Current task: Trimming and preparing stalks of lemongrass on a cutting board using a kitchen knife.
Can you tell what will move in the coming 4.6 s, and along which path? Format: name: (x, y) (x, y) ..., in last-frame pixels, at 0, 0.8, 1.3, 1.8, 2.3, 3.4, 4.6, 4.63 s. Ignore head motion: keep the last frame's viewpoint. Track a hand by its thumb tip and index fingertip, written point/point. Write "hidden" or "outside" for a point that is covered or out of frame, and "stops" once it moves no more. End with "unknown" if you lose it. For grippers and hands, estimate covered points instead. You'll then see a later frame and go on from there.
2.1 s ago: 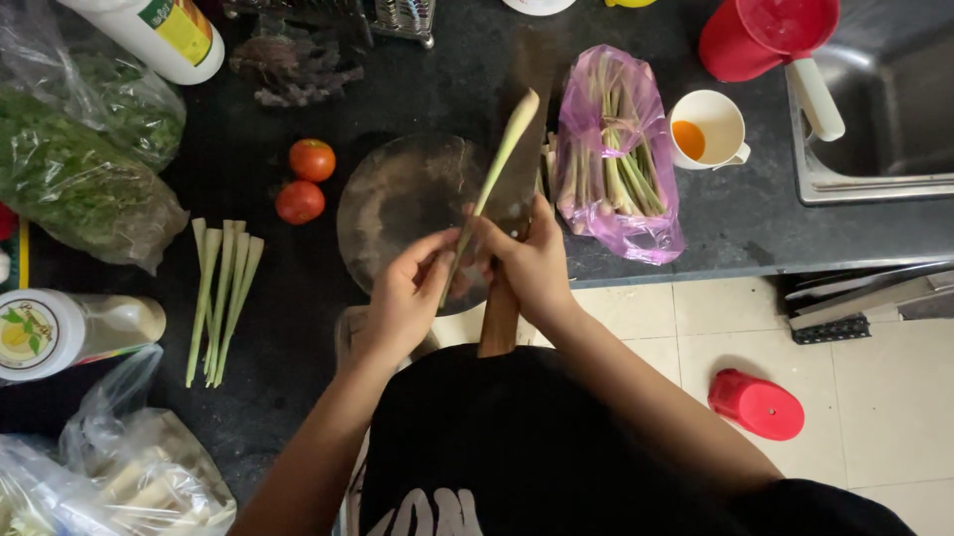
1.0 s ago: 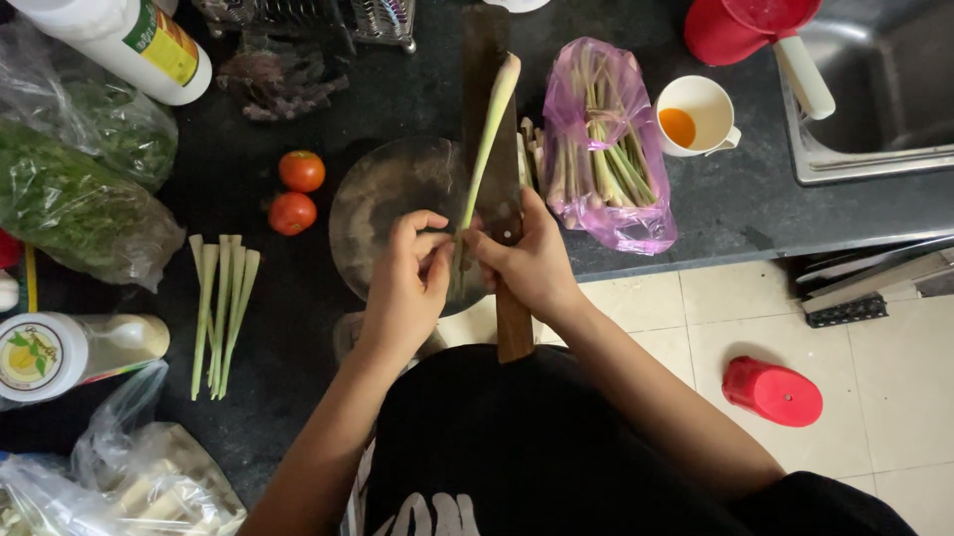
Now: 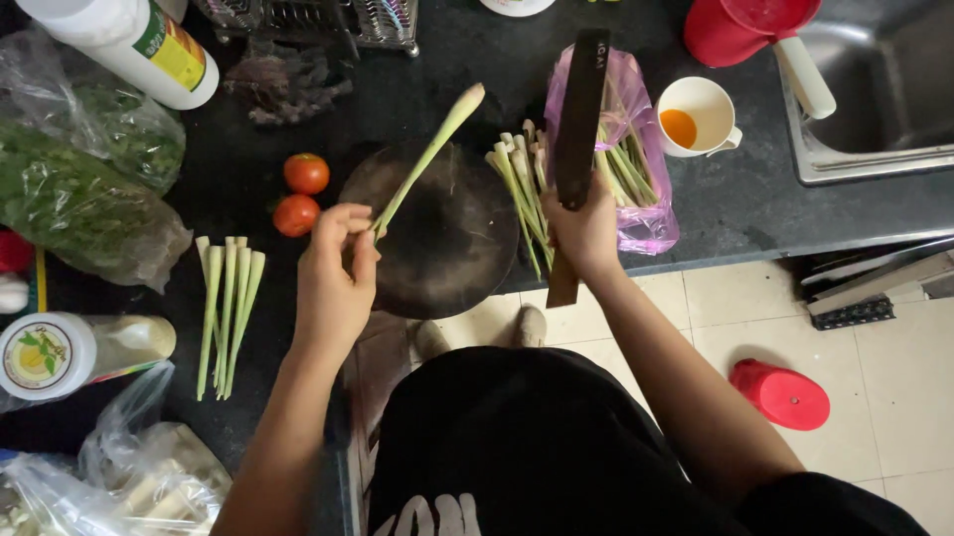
large knife with wooden handle: (575, 161) (585, 135) (593, 129) (592, 129) (589, 130) (536, 159) (567, 141) (556, 143)
lemongrass stalk: (426, 158) (487, 198) (495, 196) (496, 189) (498, 195) (472, 247) (464, 253) (465, 253)
left hand: (369, 235)/(362, 211) (415, 267)/(428, 244) (425, 272)/(439, 244) (418, 266)/(436, 232) (425, 266)/(443, 239) (494, 229)/(480, 204) (462, 211)/(474, 198) (463, 210)/(474, 195)
right hand: (545, 192)/(561, 185) (552, 152)/(555, 139) (553, 150)/(557, 129) (557, 147)/(554, 135) (558, 148)/(557, 131) (504, 203)/(510, 183) (533, 166)/(542, 154) (527, 170)/(535, 159)

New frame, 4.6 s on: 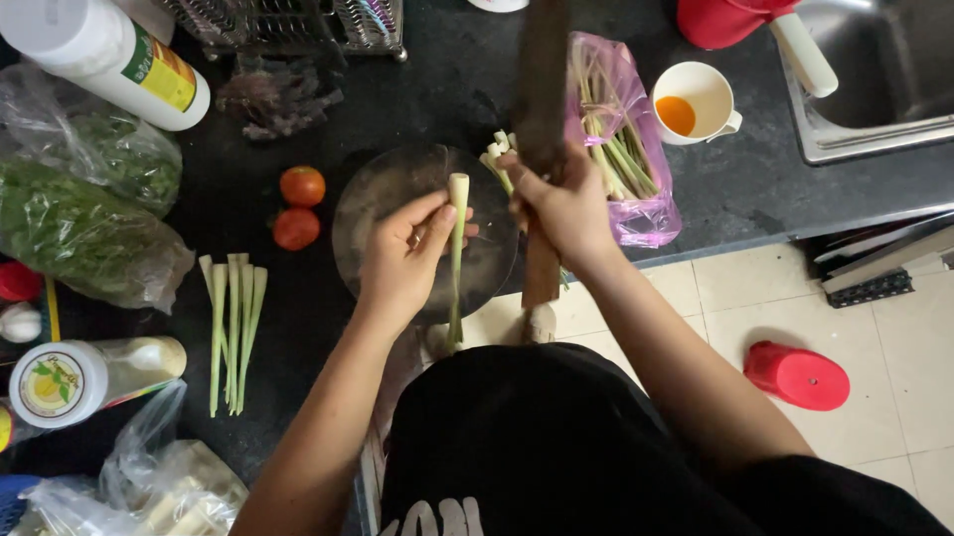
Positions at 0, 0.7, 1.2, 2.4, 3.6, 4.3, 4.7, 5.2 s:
large knife with wooden handle: (541, 137) (524, 156) (528, 160) (511, 160) (535, 157) (515, 158) (497, 153) (508, 155)
lemongrass stalk: (456, 253) (476, 260) (463, 255) (466, 208) (436, 190) (439, 193) (463, 195) (495, 223)
left hand: (451, 211)/(463, 195) (461, 206)/(469, 187) (468, 212)/(464, 194) (456, 201)/(455, 194) (364, 166)/(370, 156) (376, 174)/(379, 166) (437, 195)/(433, 195) (469, 212)/(466, 218)
right hand: (514, 166)/(521, 154) (492, 185)/(502, 169) (493, 188)/(509, 167) (471, 209)/(494, 176) (508, 228)/(529, 202) (493, 225)/(508, 198) (462, 201)/(484, 173) (484, 212)/(494, 181)

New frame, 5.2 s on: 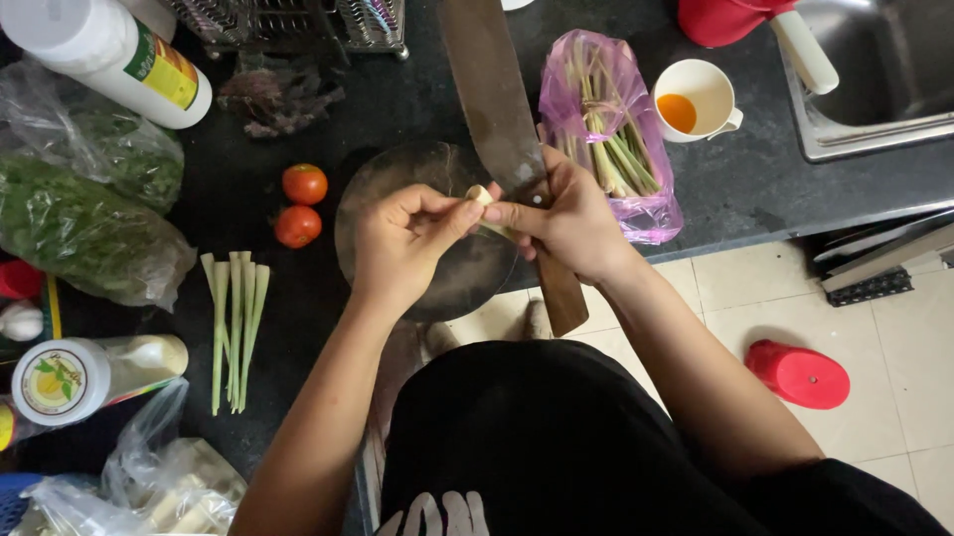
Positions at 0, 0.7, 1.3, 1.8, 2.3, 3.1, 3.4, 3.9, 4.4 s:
large knife with wooden handle: (508, 152) (771, 147) (695, 178) (498, 188) (498, 186) (782, 202) (811, 210) (786, 181) (474, 191)
lemongrass stalk: (495, 220) (689, 217) (634, 237) (295, 282) (206, 332) hidden hidden hidden hidden
lemongrass stalk: hidden hidden hidden hidden hidden hidden hidden (606, 107) (393, 251)
lemongrass outer sheath: hidden (541, 234) (536, 198) hidden hidden hidden hidden hidden hidden
left hand: (469, 208)/(466, 215) (495, 160)/(494, 165) (601, 194)/(601, 212) (301, 296)/(295, 280) (233, 317)/(205, 306) (623, 163)/(635, 166) (622, 164)/(626, 159) (589, 81)/(590, 54) (447, 223)/(440, 205)
right hand: (484, 209)/(494, 178) (744, 142)/(737, 143) (690, 170)/(656, 171) (484, 212)/(485, 205) (484, 214)/(487, 218) (734, 219)/(752, 223) (762, 228)/(775, 233) (751, 204)/(752, 205) (499, 235)/(508, 229)

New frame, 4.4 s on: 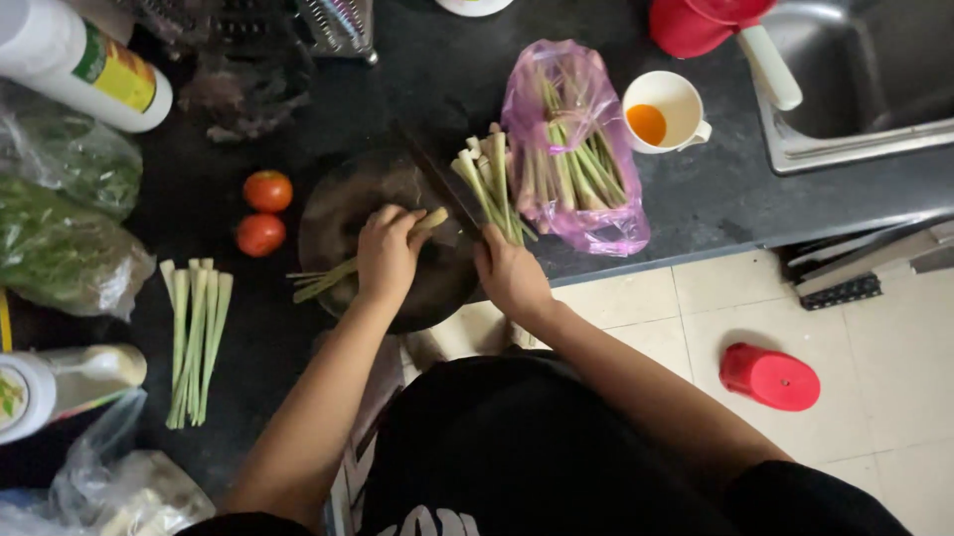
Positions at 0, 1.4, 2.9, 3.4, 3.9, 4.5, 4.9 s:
large knife with wooden handle: (455, 201) (455, 172) (455, 170) (452, 180) (473, 194) (488, 204) (513, 191)
lemongrass stalk: (370, 256) (396, 249) (401, 244) (387, 237) (396, 248) (459, 226) (481, 215)
left hand: (427, 231)/(420, 213) (370, 271)/(367, 269) (369, 272)/(370, 271) (368, 268)/(365, 259) (373, 274)/(369, 269) (464, 268)/(468, 260) (476, 259)/(488, 254)
right hand: (477, 247)/(487, 241) (475, 229)/(483, 209) (473, 229)/(484, 216) (476, 230)/(488, 223) (480, 227)/(492, 221) (464, 250)/(475, 238) (483, 235)/(499, 223)

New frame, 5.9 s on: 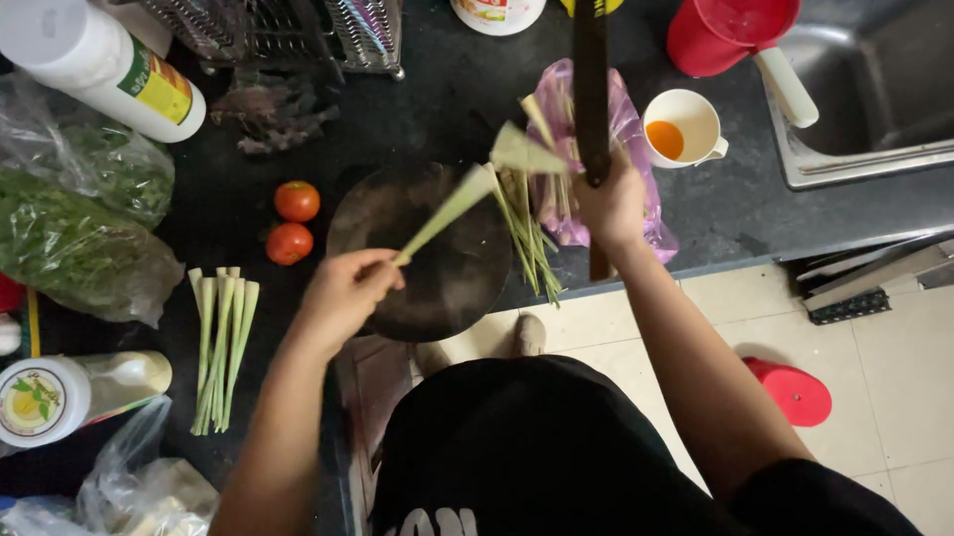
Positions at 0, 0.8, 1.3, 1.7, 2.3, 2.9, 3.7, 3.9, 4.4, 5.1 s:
large knife with wooden handle: (593, 127) (549, 181) (548, 180) (531, 191) (504, 180) (585, 186) (737, 200) (758, 210) (756, 209) (706, 171)
lemongrass stalk: (438, 222) (400, 266) (369, 256) (289, 263) (218, 337) hidden hidden hidden hidden hidden
lemongrass stalk: hidden hidden hidden hidden hidden hidden hidden hidden (622, 176) (517, 153)
lemongrass outer sheath: (537, 152) (522, 166) (533, 160) (505, 199) hidden hidden hidden hidden hidden hidden
left hand: (389, 265)/(400, 259) (385, 302)/(403, 301) (358, 301)/(377, 298) (300, 306)/(308, 294) (196, 386)/(190, 379) (214, 343)/(209, 341) (616, 197)/(631, 198) (625, 178)/(633, 180) (619, 191)/(626, 195) (512, 155)/(512, 147)
right hand: (583, 178)/(594, 166) (525, 205)/(541, 190) (519, 207)/(532, 191) (505, 228)/(534, 212) (495, 213)/(512, 203) (567, 215)/(584, 217) (707, 226)/(724, 226) (727, 236)/(742, 235) (730, 233)/(740, 233) (672, 223)/(691, 208)

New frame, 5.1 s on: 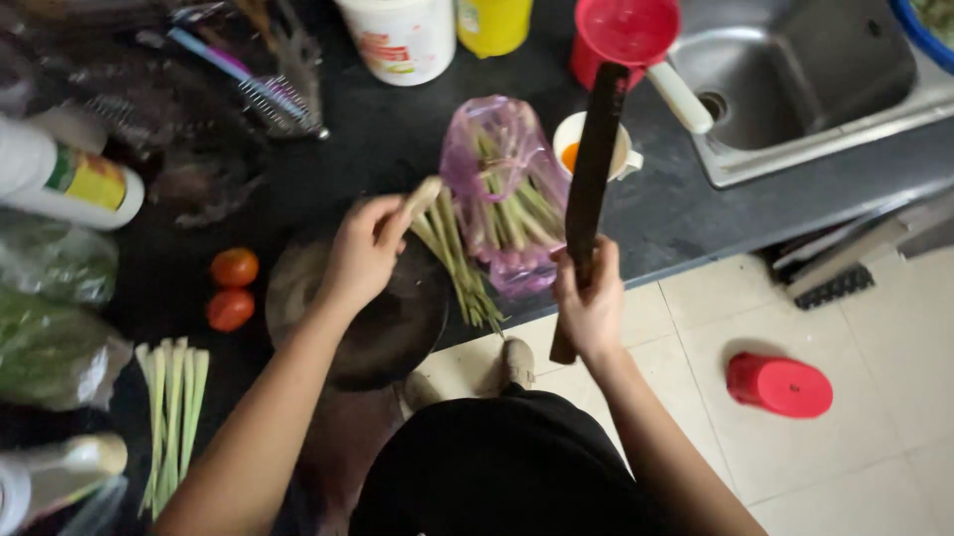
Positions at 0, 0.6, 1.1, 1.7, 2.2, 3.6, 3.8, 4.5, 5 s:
large knife with wooden handle: (586, 205) (358, 250) (346, 241) (351, 265) (388, 229) (478, 209) (468, 205) (510, 190) (520, 193)
lemongrass stalk: (408, 211) (326, 309) (329, 312) (319, 322) (340, 321) (456, 264) (442, 261) (427, 277) (432, 282)
left hand: (403, 214)/(404, 205) (329, 324)/(319, 314) (324, 327)/(323, 321) (309, 333)/(306, 324) (334, 344)/(330, 334) (437, 265)/(435, 255) (446, 289)/(452, 280) (418, 313)/(418, 299) (423, 319)/(423, 305)
right hand: (563, 259)/(579, 242) (390, 297)/(397, 277) (379, 293)/(383, 264) (383, 299)/(390, 286) (384, 291)/(393, 274) (445, 263)/(461, 262) (434, 266)/(449, 261) (463, 238)/(479, 230) (465, 239)/(483, 230)

